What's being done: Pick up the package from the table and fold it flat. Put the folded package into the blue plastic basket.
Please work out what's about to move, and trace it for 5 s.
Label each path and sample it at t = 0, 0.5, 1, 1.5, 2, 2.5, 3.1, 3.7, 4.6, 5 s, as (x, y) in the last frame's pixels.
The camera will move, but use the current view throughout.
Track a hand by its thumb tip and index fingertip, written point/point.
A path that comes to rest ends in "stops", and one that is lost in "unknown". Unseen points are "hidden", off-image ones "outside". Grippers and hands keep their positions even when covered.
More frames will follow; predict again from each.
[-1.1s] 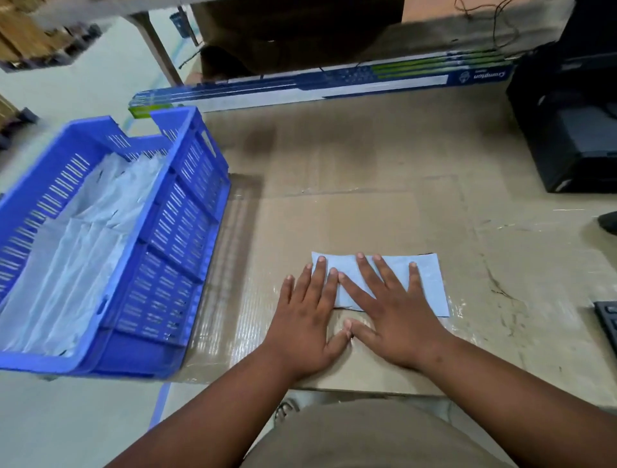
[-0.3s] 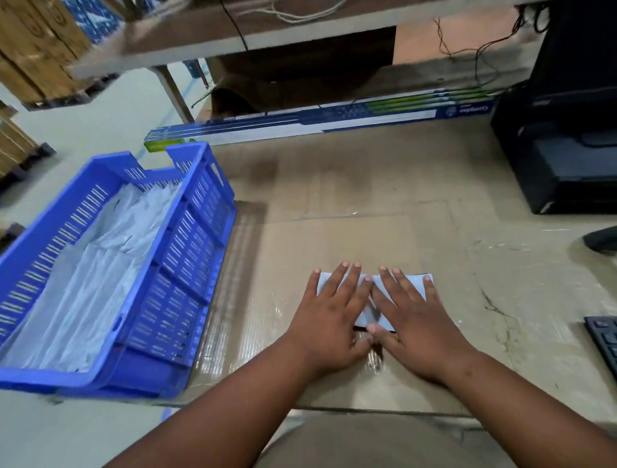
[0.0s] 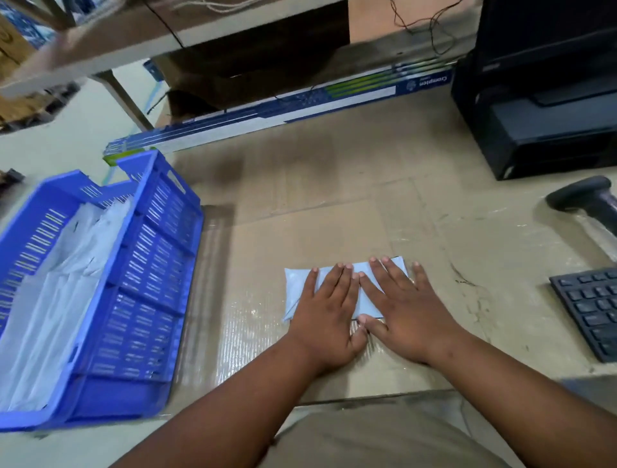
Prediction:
flat pale blue-grey package: (347, 290) (351, 289) (349, 291) (352, 286) (354, 286) (352, 291) (344, 290) (66, 245) (100, 305) (129, 301)
left hand: (362, 323)/(353, 277) (351, 307)/(337, 263) (336, 308)/(332, 273) (288, 299)/(273, 267) (319, 292)/(311, 262) (328, 297)/(331, 251) (311, 294)/(302, 282) (41, 285)/outside (82, 356)/(67, 362) (113, 350)/(116, 349)
right hand: (363, 317)/(367, 277) (366, 309)/(368, 269) (338, 319)/(338, 273) (385, 281)/(391, 244) (356, 296)/(360, 258) (359, 289)/(360, 242) (363, 262)/(370, 257) (66, 188)/(66, 182) (113, 262)/(117, 273) (140, 272)/(132, 274)

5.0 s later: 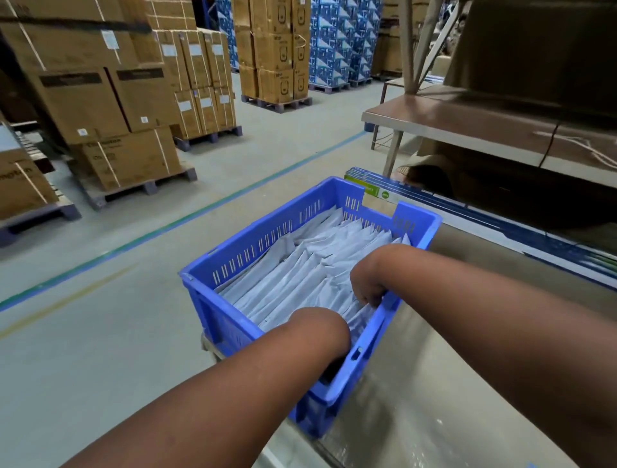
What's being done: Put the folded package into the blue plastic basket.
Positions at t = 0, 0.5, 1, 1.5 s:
flat pale blue-grey package: (359, 320) (348, 328) hidden hidden
left hand: (327, 351)/(327, 351) (333, 344)/(321, 350) (338, 351)/(300, 374) (233, 339)/(230, 319)
right hand: (375, 301)/(374, 300) (349, 306)/(372, 310) (333, 431)/(340, 364) (288, 384)/(309, 378)

